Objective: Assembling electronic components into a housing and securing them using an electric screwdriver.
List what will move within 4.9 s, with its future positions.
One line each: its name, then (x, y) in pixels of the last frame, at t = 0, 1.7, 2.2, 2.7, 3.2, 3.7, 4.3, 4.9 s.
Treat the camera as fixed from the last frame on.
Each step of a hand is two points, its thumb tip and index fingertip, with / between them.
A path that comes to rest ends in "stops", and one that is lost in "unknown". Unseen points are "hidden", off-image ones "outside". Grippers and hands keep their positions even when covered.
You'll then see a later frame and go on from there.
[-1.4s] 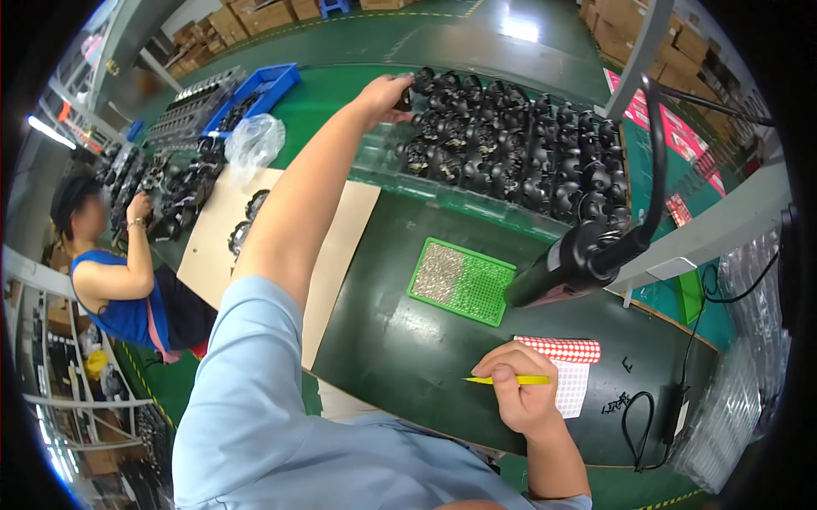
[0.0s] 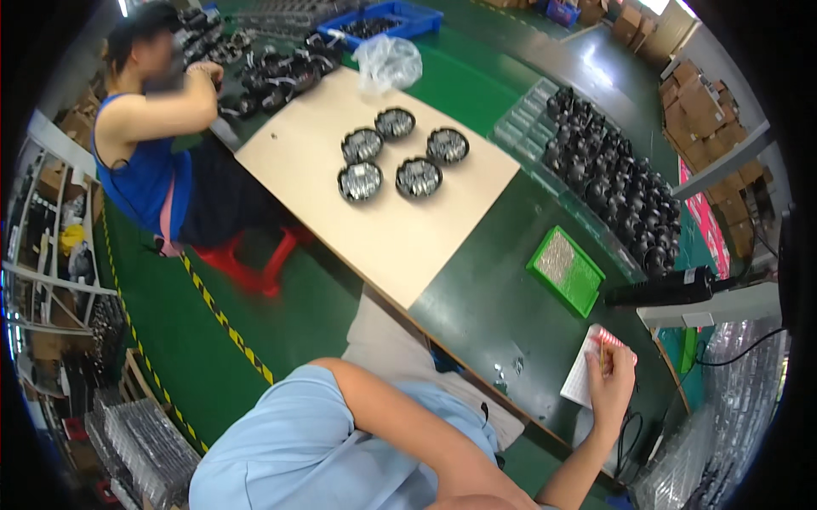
round black housing with circuit board: (419, 177) (534, 350) (544, 351) (552, 348) (563, 356) (543, 323) (541, 314) (539, 311)
black electric screwdriver: (664, 288) (664, 288) (664, 288) (664, 288) (664, 288) (664, 288) (664, 288) (662, 263)
left hand: outside (530, 334)/(541, 332) (542, 340)/(552, 332) (539, 349)/(548, 330) (538, 362)/(557, 342) (542, 307)/(549, 294) (540, 302)/(546, 289) (540, 298)/(544, 287)
right hand: (592, 357)/(604, 353) (543, 337)/(544, 330) (552, 344)/(553, 333) (557, 348)/(564, 342) (546, 364)/(566, 350) (563, 347)/(575, 339) (623, 327)/(641, 325) (724, 271)/(676, 220)

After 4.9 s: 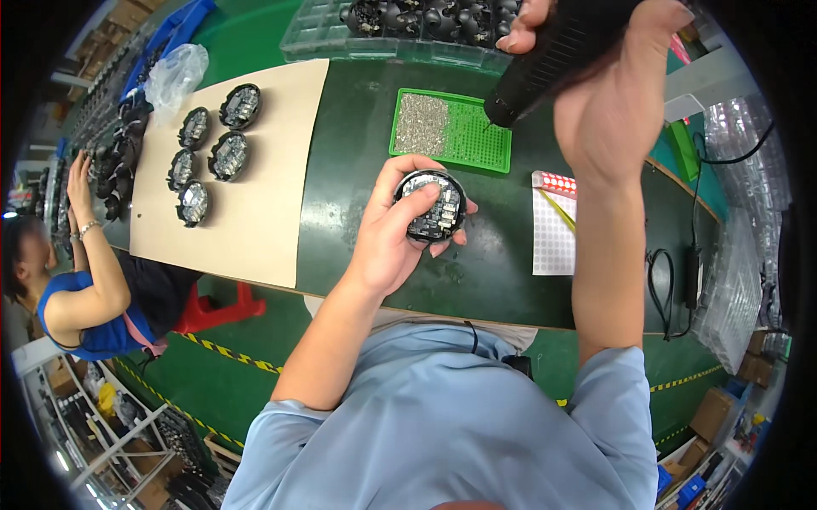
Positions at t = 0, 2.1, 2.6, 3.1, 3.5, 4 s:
round black housing with circuit board: (430, 205) (445, 204) (450, 205) (433, 203) stops
black electric screwdriver: (568, 45) hidden hidden (559, 61) (527, 69) (524, 81)
left hand: (432, 185)/(435, 166) (448, 184)/(463, 167) (452, 185)/(466, 168) (434, 183)/(438, 159) (432, 178)/(435, 159) (429, 176)/(434, 156)

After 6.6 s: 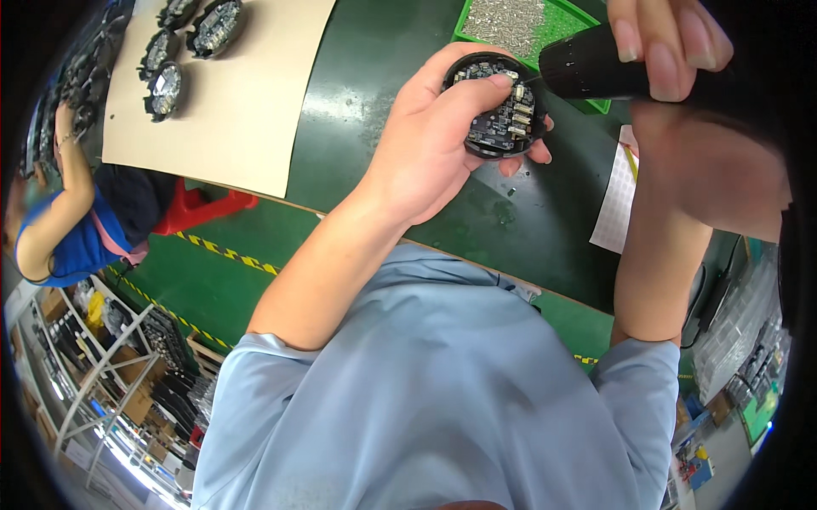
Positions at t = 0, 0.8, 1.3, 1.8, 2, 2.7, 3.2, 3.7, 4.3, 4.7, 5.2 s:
round black housing with circuit board: (494, 106) (485, 107) (490, 106) (495, 102) (487, 102) (493, 101) (499, 100) (514, 126) (518, 139) (513, 136) (513, 136)
black electric screwdriver: hidden hidden hidden (728, 100) (708, 105) (710, 84) (733, 89) (741, 105) hidden hidden hidden
left hand: (495, 75)/(516, 64) (488, 78)/(497, 52) (492, 75)/(504, 51) (501, 70)/(518, 44) (497, 76)/(514, 46) (495, 76)/(515, 42) (504, 71)/(520, 46) (520, 82)/(541, 65) (523, 96)/(546, 97) (515, 94)/(538, 95) (513, 97)/(538, 100)

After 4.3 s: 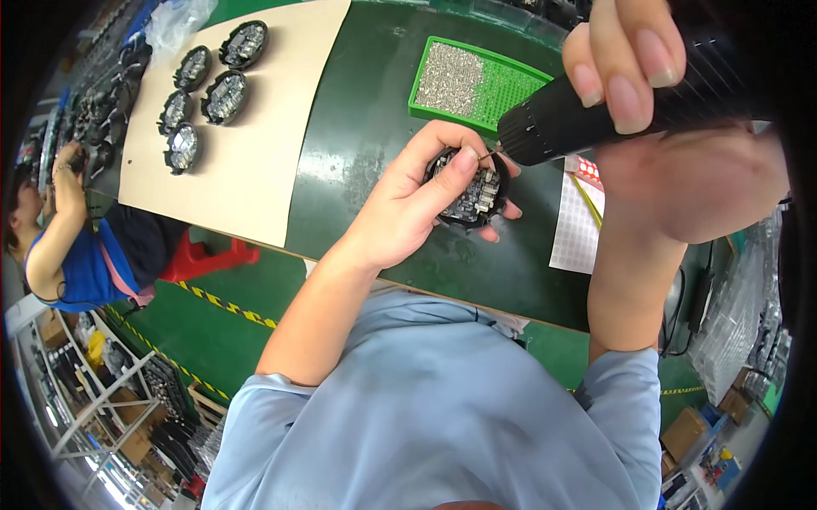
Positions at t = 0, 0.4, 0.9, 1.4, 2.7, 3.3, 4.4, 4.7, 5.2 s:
round black housing with circuit board: (467, 187) (462, 185) (461, 184) (456, 183) (456, 181) (459, 184) (449, 163) stops
black electric screwdriver: (645, 92) (669, 81) (661, 89) (647, 88) (655, 96) (643, 91) (565, 103) (567, 104) (620, 127)
left hand: (467, 151)/(488, 148) (460, 150)/(482, 148) (459, 153)/(483, 151) (459, 148)/(475, 149) (464, 152)/(478, 150) (466, 154)/(483, 152) (437, 118)/(470, 121) (429, 114)/(464, 119) (449, 132)/(469, 112)

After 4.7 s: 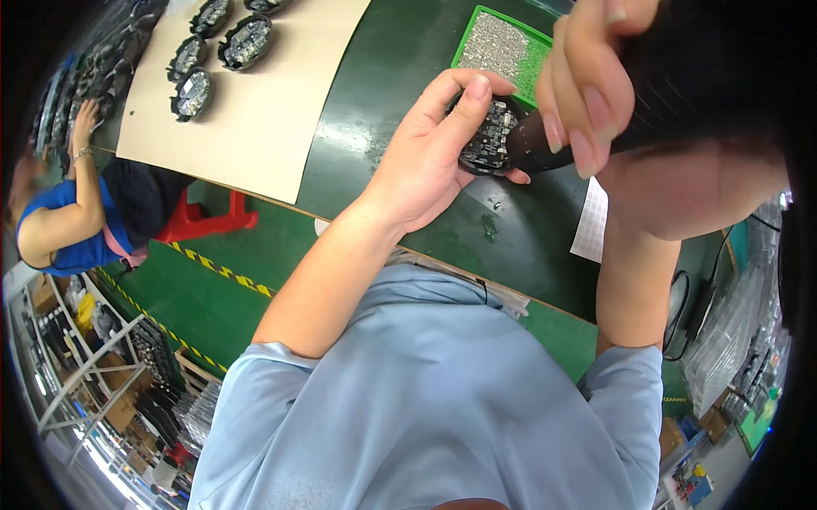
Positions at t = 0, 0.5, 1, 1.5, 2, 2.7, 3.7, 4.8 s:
round black housing with circuit board: (486, 134) (485, 130) (491, 212) (417, 105) outside outside hidden hidden
round black housing with circuit board: hidden hidden hidden (217, 106) (217, 106) (217, 106) (160, 208) (537, 239)
black electric screwdriver: (657, 89) (681, 120) (705, 85) hidden (658, 8) (656, 3) (709, 157) hidden
left hand: (477, 77)/(508, 90) (494, 99)/(513, 85) (507, 213)/(535, 141) (428, 70)/(427, 32) unknown

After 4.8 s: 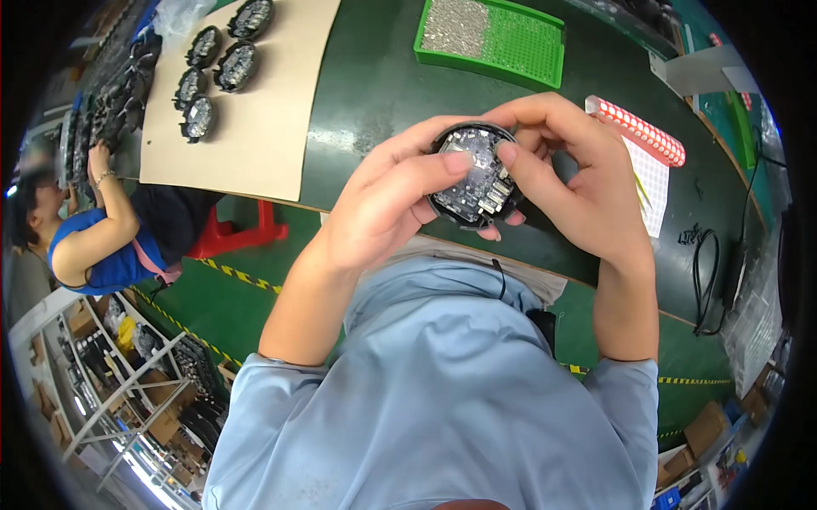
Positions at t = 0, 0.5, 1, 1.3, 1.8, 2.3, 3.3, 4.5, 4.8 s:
round black housing with circuit board: (475, 175) (456, 174) (441, 156) (442, 152) (463, 139) (467, 146) (491, 90) (497, 105) (481, 99)
left hand: (455, 144)/(494, 129) (461, 148)/(489, 144) (454, 142)/(485, 131) (454, 145)/(481, 127) (469, 170)/(478, 119) (474, 185)/(488, 132) (480, 110)/(491, 78) (499, 144)/(510, 94) (485, 132)/(501, 95)
right hand: (505, 151)/(492, 125) (508, 150)/(495, 129) (482, 162)/(468, 114) (487, 163)/(481, 114) (490, 175)/(489, 114) (495, 184)/(508, 123) (508, 129)/(509, 97) (516, 149)/(531, 117) (507, 156)/(522, 115)

